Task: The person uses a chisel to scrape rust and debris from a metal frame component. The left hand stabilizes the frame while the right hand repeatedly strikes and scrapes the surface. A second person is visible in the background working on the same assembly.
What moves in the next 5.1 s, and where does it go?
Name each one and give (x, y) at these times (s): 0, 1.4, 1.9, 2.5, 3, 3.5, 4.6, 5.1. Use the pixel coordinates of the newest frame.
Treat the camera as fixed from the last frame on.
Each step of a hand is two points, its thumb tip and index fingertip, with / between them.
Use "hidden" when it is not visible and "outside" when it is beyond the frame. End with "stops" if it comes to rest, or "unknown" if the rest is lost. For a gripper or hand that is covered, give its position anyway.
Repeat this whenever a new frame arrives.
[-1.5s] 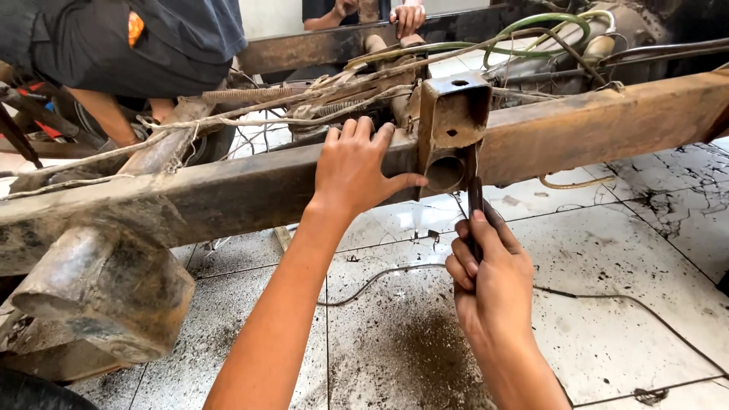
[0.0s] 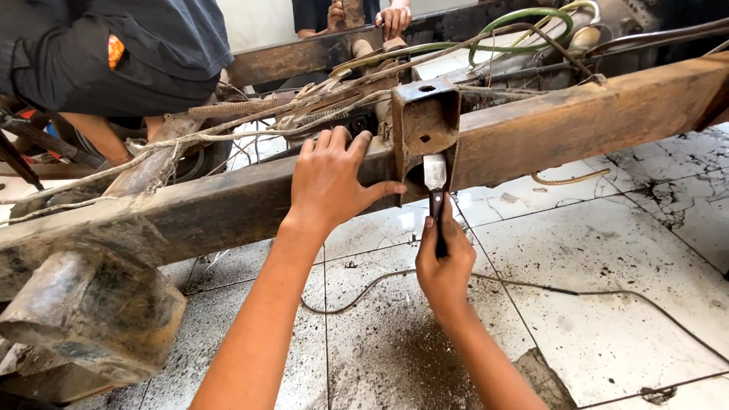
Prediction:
right hand: (431, 221)/(443, 195) (427, 224)/(436, 202) (441, 214)/(443, 199) (428, 218)/(436, 204) (438, 222)/(430, 222) (435, 215)/(426, 213) (438, 209)/(431, 208) (429, 209)/(415, 225)

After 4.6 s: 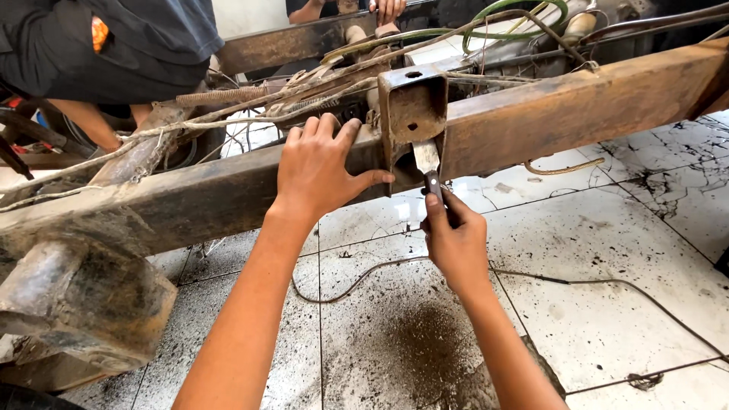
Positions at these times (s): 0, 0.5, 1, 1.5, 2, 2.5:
metal scraper with dark handle: (432, 180) (424, 180) (430, 170) (432, 176) (427, 176) (417, 190)
right hand: (431, 195)/(425, 194) (422, 195)/(409, 212) (431, 179)/(420, 200) (427, 186)/(423, 208) (428, 186)/(423, 206) (413, 206)/(411, 205)

